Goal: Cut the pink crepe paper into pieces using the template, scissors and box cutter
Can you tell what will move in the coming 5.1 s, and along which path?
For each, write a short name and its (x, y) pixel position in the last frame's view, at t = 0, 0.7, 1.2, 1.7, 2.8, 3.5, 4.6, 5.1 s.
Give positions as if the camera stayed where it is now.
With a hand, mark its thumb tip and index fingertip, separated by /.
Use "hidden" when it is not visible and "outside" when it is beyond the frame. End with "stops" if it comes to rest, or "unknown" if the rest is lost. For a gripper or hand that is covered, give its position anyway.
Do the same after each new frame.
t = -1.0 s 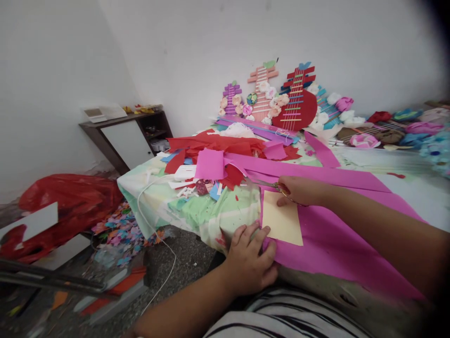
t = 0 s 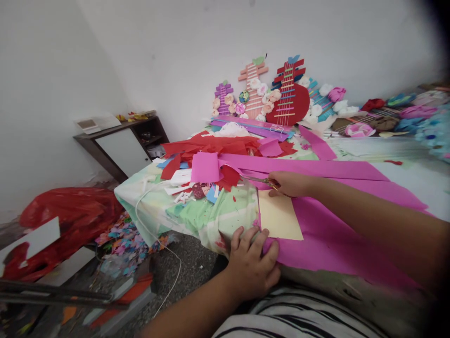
gold-handled scissors: (266, 182) (303, 163) (364, 184) (419, 186) hidden hidden hidden hidden
green and black box cutter: hidden hidden hidden hidden (445, 119) (291, 155) (289, 163) (289, 163)
left hand: (276, 263)/(277, 244) (291, 245)/(284, 215) (295, 212)/(283, 217) (295, 213)/(289, 209) (295, 213)/(288, 213) (296, 217)/(287, 217) (293, 218)/(282, 204) (293, 220)/(282, 203)
right hand: (270, 195)/(276, 188) (298, 165)/(305, 183) (365, 186)/(380, 193) outside (354, 139)/(331, 153) (268, 172)/(266, 171) (265, 183)/(263, 185) (267, 182)/(266, 185)

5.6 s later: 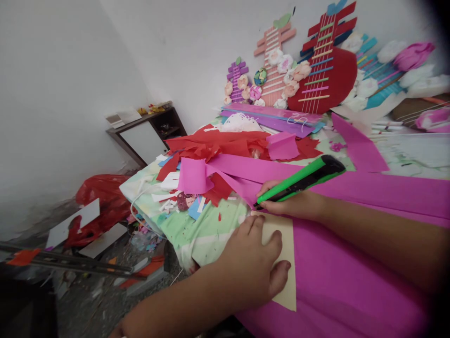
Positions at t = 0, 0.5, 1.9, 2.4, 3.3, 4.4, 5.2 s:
right hand: (261, 204)/(261, 206) (260, 206)/(261, 206) (267, 204)/(265, 205) (266, 203)/(264, 204) (268, 207)/(267, 207) stops

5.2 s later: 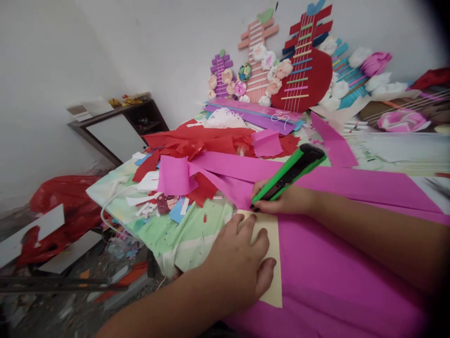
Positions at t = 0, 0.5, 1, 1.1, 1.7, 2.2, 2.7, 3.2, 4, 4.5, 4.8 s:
green and black box cutter: (289, 174) (288, 169) (289, 168) (290, 167) (290, 171) (291, 170) (290, 165) (290, 165) (288, 164) (276, 168) (282, 163)

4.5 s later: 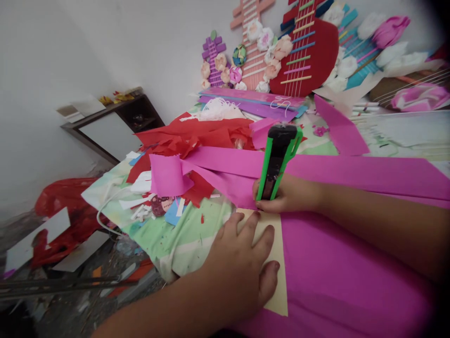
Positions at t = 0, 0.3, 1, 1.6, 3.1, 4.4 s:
green and black box cutter: (277, 161) (283, 156) (282, 156) (278, 156) (266, 167) (338, 172)
right hand: (258, 207)/(264, 207) (260, 202)/(266, 202) (258, 202)/(266, 203) (262, 203)/(270, 202) (264, 209)/(271, 207) (277, 202)/(277, 202)

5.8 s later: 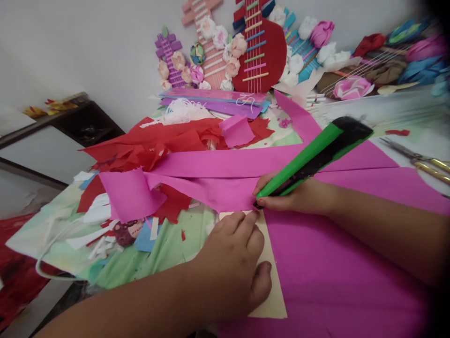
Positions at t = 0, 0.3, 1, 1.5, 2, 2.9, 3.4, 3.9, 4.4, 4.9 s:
pale yellow card template: (265, 256) (266, 256) (265, 256) (264, 254) (265, 255) (263, 256) (263, 256) (254, 265) (237, 306) (213, 307)
green and black box cutter: (313, 158) (304, 158) (308, 158) (309, 144) (310, 132) (310, 154) (316, 148) (311, 152) stops
left hand: (268, 265)/(261, 237) (268, 264)/(261, 235) (270, 264)/(265, 224) (269, 264)/(266, 223) (270, 265)/(265, 222) (270, 264)/(266, 222) (270, 264)/(267, 222) (274, 277)/(265, 230) (254, 267)/(249, 242) (241, 249)/(225, 261)
right hand: (260, 203)/(257, 201) (257, 204)/(257, 204) (260, 202)/(262, 204) (262, 195)/(259, 193) (259, 196)/(278, 195) (255, 201)/(276, 201) (256, 205)/(274, 200) (253, 210)/(274, 205) stops

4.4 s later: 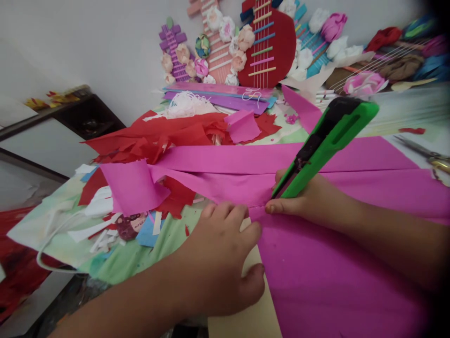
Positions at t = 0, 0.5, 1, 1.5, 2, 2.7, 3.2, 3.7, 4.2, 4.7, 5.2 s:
pale yellow card template: (245, 305) (219, 305) (189, 228) stops
green and black box cutter: (322, 146) (324, 146) (313, 155) (315, 151) (328, 147) (329, 148) (327, 157) (328, 153) (331, 153) (325, 152) (334, 152)
left hand: (262, 265)/(256, 240) (249, 246)/(231, 258) (263, 253)/(265, 236) (267, 264)/(260, 249) (267, 266)/(263, 244) (270, 269)/(272, 244) stops
right hand: (261, 209)/(285, 203) (264, 208)/(285, 202) (265, 211)/(283, 206) (263, 211)/(280, 205) (268, 214)/(285, 204) (268, 216)/(284, 206) (267, 224)/(284, 213) (269, 224)/(288, 210) (267, 224)/(292, 213) (267, 227)/(291, 214) (267, 224)/(286, 213)

